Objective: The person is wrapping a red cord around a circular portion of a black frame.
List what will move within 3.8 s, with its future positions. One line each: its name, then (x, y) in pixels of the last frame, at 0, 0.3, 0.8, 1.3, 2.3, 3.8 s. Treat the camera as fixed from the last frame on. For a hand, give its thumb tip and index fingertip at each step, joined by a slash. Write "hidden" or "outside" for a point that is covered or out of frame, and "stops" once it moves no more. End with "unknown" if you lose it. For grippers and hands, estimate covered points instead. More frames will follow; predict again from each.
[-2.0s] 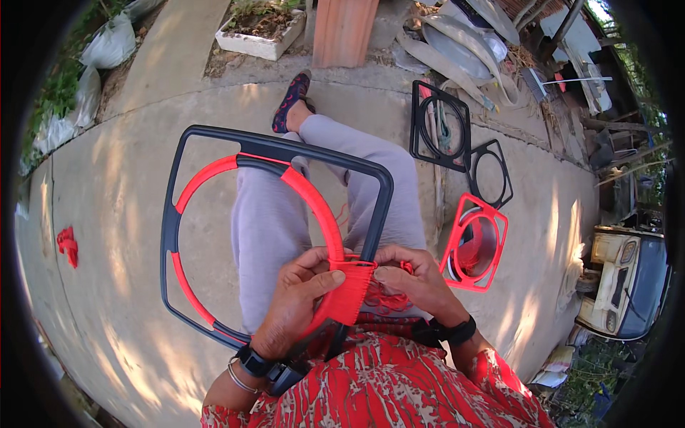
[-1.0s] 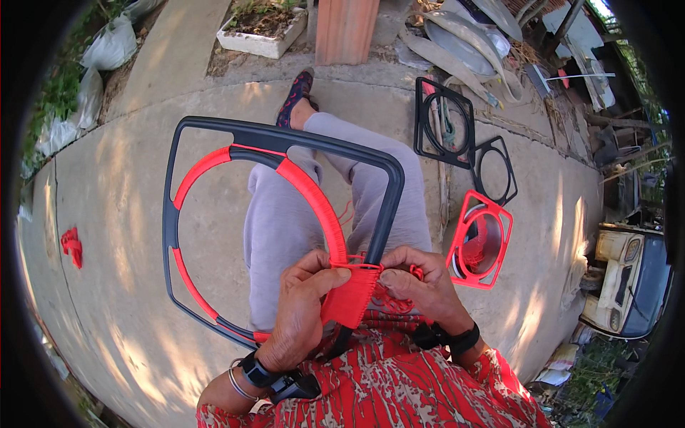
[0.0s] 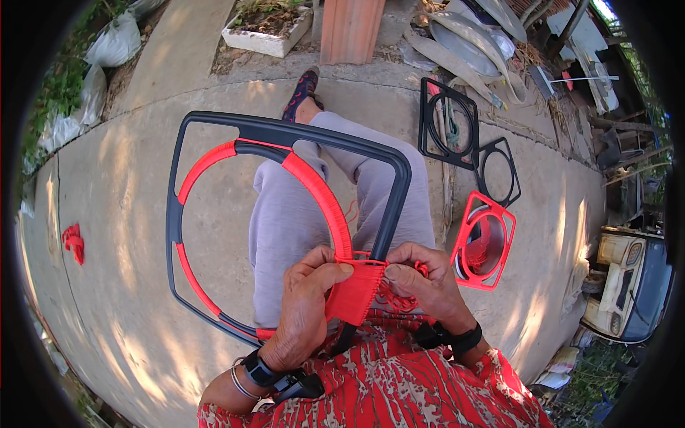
red cord bundle: (401, 293) (401, 294) (392, 289) (387, 284) (384, 290) (383, 290)
left hand: (344, 268)/(349, 260) (345, 267)/(342, 266) (346, 269)/(340, 269) (349, 272)/(347, 264) (344, 266)/(340, 260) (340, 269)/(333, 268)
right hand: (389, 272)/(383, 267) (387, 273)/(383, 268) (367, 271)/(374, 269) (364, 265)/(367, 258) (366, 270)/(371, 260) (360, 271)/(363, 258)

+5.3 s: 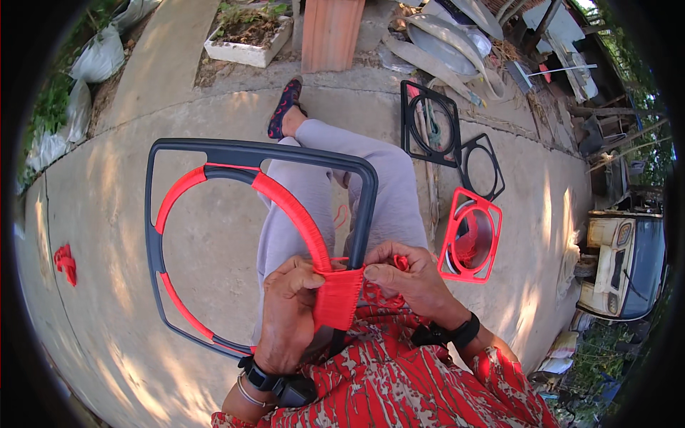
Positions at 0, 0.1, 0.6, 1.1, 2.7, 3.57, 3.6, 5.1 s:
black frame with red-wrapped ring: (252, 250) (253, 250) (253, 246) (258, 244) (255, 239) (258, 239) (259, 238) (271, 231)
red cord bundle: (385, 289) (384, 290) (383, 295) (386, 294) (370, 295) (370, 296) (370, 295) (389, 285)
left hand: (318, 277)/(314, 276) (319, 278)/(316, 275) (321, 275)/(314, 274) (326, 272)/(318, 271) (337, 272)/(330, 272) (332, 269)/(327, 270) (331, 269)/(328, 271) (338, 276)/(339, 261)
right hand: (371, 270)/(367, 268) (370, 269)/(367, 269) (373, 266)/(372, 264) (378, 261)/(374, 262) (357, 283)/(347, 269) (365, 298)/(344, 271) (365, 298)/(345, 271) (359, 260)/(366, 268)

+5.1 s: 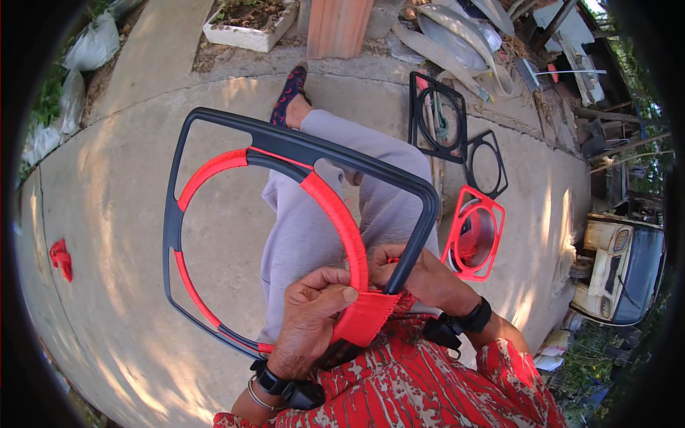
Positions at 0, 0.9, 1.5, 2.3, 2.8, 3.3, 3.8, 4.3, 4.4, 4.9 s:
black frame with red-wrapped ring: (278, 242) (292, 235) (300, 232) (304, 231) (309, 231) (311, 230) (316, 234) (317, 240) (317, 239) (328, 243)
red cord bundle: (402, 300) (418, 307) (423, 309) (426, 312) (428, 311) (432, 309) (436, 311) (433, 318) (430, 323) (426, 333)
left hand: (351, 290)/(351, 274) (361, 292)/(363, 286) (368, 296)/(371, 289) (381, 291)/(383, 283) (380, 286)/(387, 281) (388, 293)/(396, 287) (390, 295)/(398, 290) (382, 291)/(388, 286) (382, 292)/(388, 286) (387, 301)/(395, 294)
right hand: (373, 274)/(379, 281) (400, 290)/(401, 293) (411, 290)/(411, 296) (424, 294)/(413, 296) (423, 298)/(416, 303) (429, 303)/(416, 302) (434, 305)/(429, 308) (425, 316)/(411, 292) (416, 318)/(402, 298) (424, 309)/(430, 323)

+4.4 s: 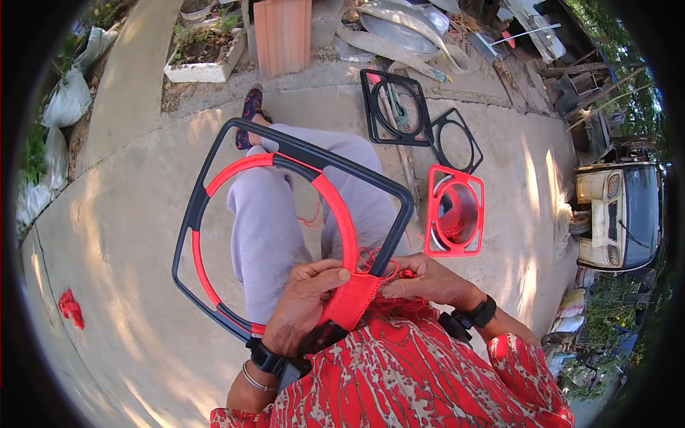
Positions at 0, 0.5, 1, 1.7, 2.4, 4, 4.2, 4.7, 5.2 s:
black frame with red-wrapped ring: (278, 233) (287, 234) (290, 233) (288, 229) (214, 268) (250, 256) (260, 242) (258, 237) (249, 253)
red cord bundle: (402, 295) (401, 306) (402, 305) (406, 305) (355, 283) (381, 289) (390, 287) (393, 288) (386, 287)
left hand: (346, 271)/(353, 266) (353, 279)/(361, 273) (360, 288)/(363, 274) (358, 283)/(359, 273) (272, 279)/(275, 271) (293, 273)/(303, 269) (322, 260)/(332, 266) (336, 265)/(334, 266) (309, 260)/(323, 275)
right hand: (386, 292)/(370, 277) (393, 282)/(403, 296) (397, 290)/(409, 302) (403, 291)/(421, 301) (340, 259)/(364, 266) (390, 260)/(409, 272) (406, 266)/(424, 277) (411, 271)/(428, 283) (400, 263)/(420, 276)

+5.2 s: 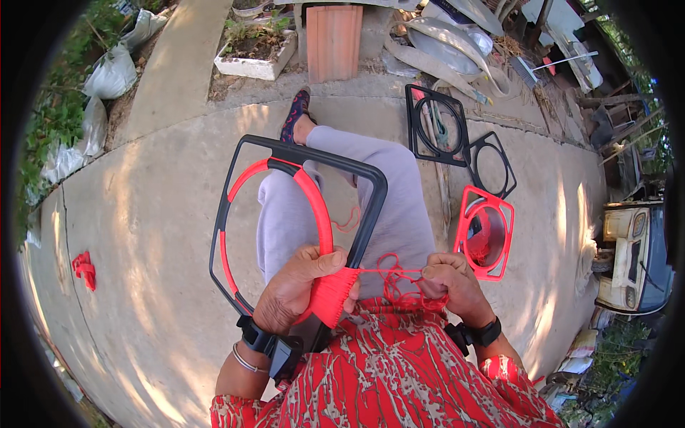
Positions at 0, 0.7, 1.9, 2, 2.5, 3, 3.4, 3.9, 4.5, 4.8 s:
black frame with red-wrapped ring: (286, 238) (272, 245) (231, 267) (220, 285) (160, 298) (140, 309) (169, 289) (287, 246) (283, 233) (270, 226)
red cord bundle: (411, 291) (411, 279) outside outside outside outside (345, 391) (441, 238) (400, 263) (399, 270)
left hand: (344, 252)/(354, 270) (328, 225)/(354, 248) (229, 381)/(271, 360) (210, 379)/(258, 353) (143, 372)/(169, 353) (139, 381)/(140, 337) (161, 351)/(206, 362) (353, 230)/(359, 231) (364, 244)/(369, 235) (377, 266)/(378, 250)
right hand: (428, 270)/(445, 285) (427, 232)/(444, 248) outside outside outside outside (364, 426)/(373, 412) (459, 208)/(461, 195) (381, 235)/(390, 250) (387, 245)/(405, 262)

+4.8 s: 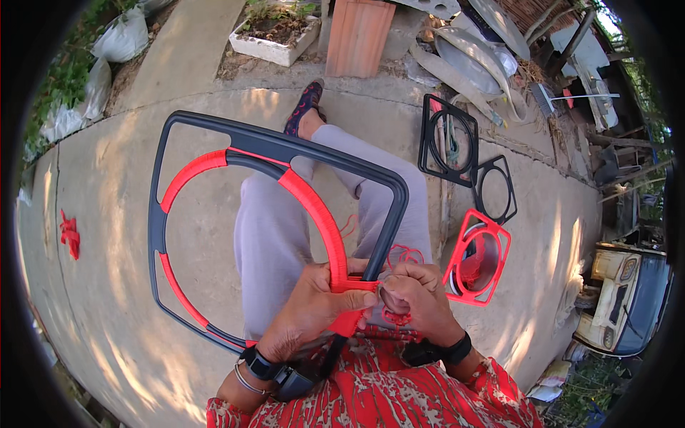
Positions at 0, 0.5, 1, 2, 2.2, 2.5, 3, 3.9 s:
black frame with red-wrapped ring: (265, 241) (221, 230) (250, 277) (275, 260) (273, 259) (275, 261) (280, 269) (281, 272)
red cord bundle: (398, 306) (385, 305) (394, 318) (391, 303) (394, 297) (379, 308) (421, 324) (408, 311)
left hand: (377, 301)/(379, 281) (359, 294)/(356, 273) (364, 295)/(365, 298) (347, 272)/(351, 275) (345, 270)/(349, 273) (343, 268)/(347, 272) (338, 266)/(342, 269) (329, 260)/(332, 263)
right hand: (389, 278)/(405, 299) (377, 265)/(387, 283) (386, 285)/(399, 300) (382, 274)/(380, 283) (391, 291)/(391, 277) (404, 335)/(396, 321) (446, 317)/(455, 295) (408, 327)/(411, 314)

